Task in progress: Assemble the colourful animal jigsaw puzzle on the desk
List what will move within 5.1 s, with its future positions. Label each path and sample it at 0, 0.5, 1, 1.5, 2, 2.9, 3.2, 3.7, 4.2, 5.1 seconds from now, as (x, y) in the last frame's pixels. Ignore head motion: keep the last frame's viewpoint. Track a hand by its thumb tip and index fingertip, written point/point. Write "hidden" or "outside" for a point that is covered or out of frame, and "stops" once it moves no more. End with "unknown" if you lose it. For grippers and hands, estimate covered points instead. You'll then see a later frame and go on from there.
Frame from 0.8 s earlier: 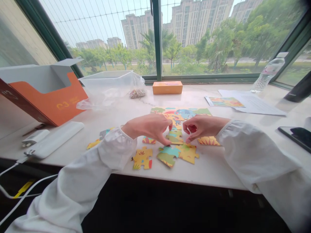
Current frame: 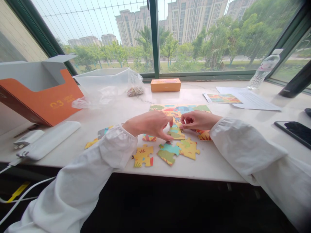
yellow jigsaw piece with green spots: (188, 149) (188, 149) (192, 153) (192, 152) (194, 138) (192, 134) (192, 134) (189, 133) stops
left hand: (174, 142)/(170, 129) (172, 141)/(173, 130) (173, 140)/(176, 132) (184, 157)/(190, 144) (189, 147)/(188, 130) (190, 136)/(184, 127) (187, 134)/(180, 126) (166, 116)/(161, 115) (146, 134)/(145, 126) (85, 145)/(87, 133)
right hand: (178, 128)/(185, 127) (180, 130)/(186, 127) (191, 146)/(196, 131) (190, 134)/(200, 131) (192, 127)/(202, 126) (192, 133)/(199, 126) (192, 133)/(198, 126) (190, 112)/(194, 113) (186, 115)/(191, 117) (179, 118)/(184, 119)

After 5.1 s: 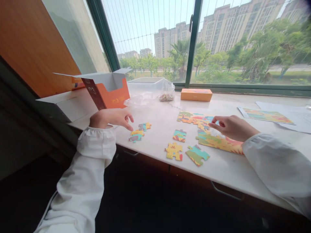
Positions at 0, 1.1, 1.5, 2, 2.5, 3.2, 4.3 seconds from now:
grey, teal and yellow jigsaw piece: (137, 136) (177, 124) (191, 126) (191, 127) (190, 129) (195, 126) (219, 131)
left hand: (133, 130)/(133, 123) (173, 128)/(174, 121) (188, 130)/(192, 124) (188, 129)/(191, 125) (187, 133)/(192, 124) (191, 128)/(193, 123) (198, 124)/(200, 123)
right hand: (209, 125)/(213, 127) (207, 125)/(209, 128) (206, 126)/(208, 129) (205, 126)/(208, 130) (207, 125)/(209, 127) (205, 122)/(208, 127) (220, 127)/(233, 134)

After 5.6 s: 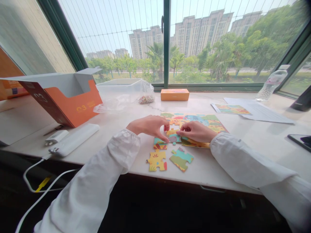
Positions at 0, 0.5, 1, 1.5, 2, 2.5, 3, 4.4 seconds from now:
grey, teal and yellow jigsaw piece: (173, 137) (175, 129) (175, 126) (163, 128) (164, 129) (163, 128) (164, 127) (173, 127)
left hand: (169, 141)/(167, 132) (172, 135)/(173, 122) (171, 132)/(171, 122) (161, 133)/(159, 125) (160, 134)/(159, 126) (161, 133)/(164, 125) (162, 130)/(163, 125) (169, 131)/(165, 123)
right hand: (176, 134)/(182, 137) (179, 123)/(186, 131) (179, 123)/(185, 129) (180, 128)/(181, 129) (175, 139)/(169, 134) (174, 138)/(168, 130) (173, 136)/(167, 129) (182, 124)/(181, 124)

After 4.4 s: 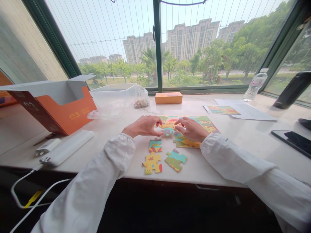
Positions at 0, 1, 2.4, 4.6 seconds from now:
left hand: (164, 134)/(160, 126) (169, 135)/(171, 131) (168, 134)/(168, 130) unknown
right hand: (176, 127)/(175, 126) (176, 129)/(176, 128) (178, 128)/(176, 127) (169, 134)/(167, 134)

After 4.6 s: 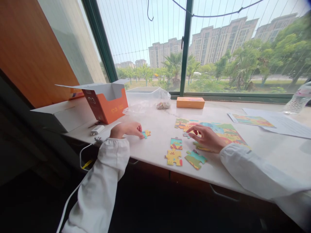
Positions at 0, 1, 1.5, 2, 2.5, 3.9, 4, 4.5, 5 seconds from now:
blue and yellow jigsaw piece: hidden (156, 134) (178, 126) (178, 129) stops
right hand: (189, 134)/(187, 134) (158, 141)/(159, 133) (180, 134)/(182, 126) (181, 134)/(183, 129) (183, 130)/(184, 128) (184, 128)/(184, 125) (184, 129)/(184, 127) stops

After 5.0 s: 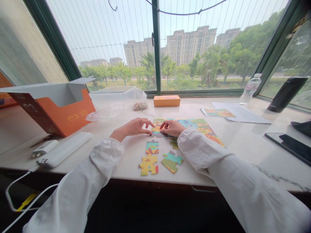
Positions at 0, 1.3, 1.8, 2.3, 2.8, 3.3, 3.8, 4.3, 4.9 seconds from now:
teal jigsaw piece with red leaves: (152, 148) (154, 148) (154, 141) (154, 142) (154, 143) (154, 143) (154, 143) hidden hidden
left hand: (153, 134)/(153, 128) (153, 154)/(150, 144) (153, 148)/(150, 140) (156, 134)/(149, 132) (158, 135)/(149, 134) (155, 139)/(148, 134) (149, 160)/(149, 149) (169, 176)/(165, 152) (167, 169)/(172, 153)
right hand: (161, 131)/(161, 129) (159, 151)/(160, 139) (158, 143)/(159, 138) (158, 136)/(160, 135) (159, 137)/(161, 136) (159, 138)/(161, 136) (164, 146)/(166, 142) (182, 152)/(181, 144) (177, 146)/(182, 141)

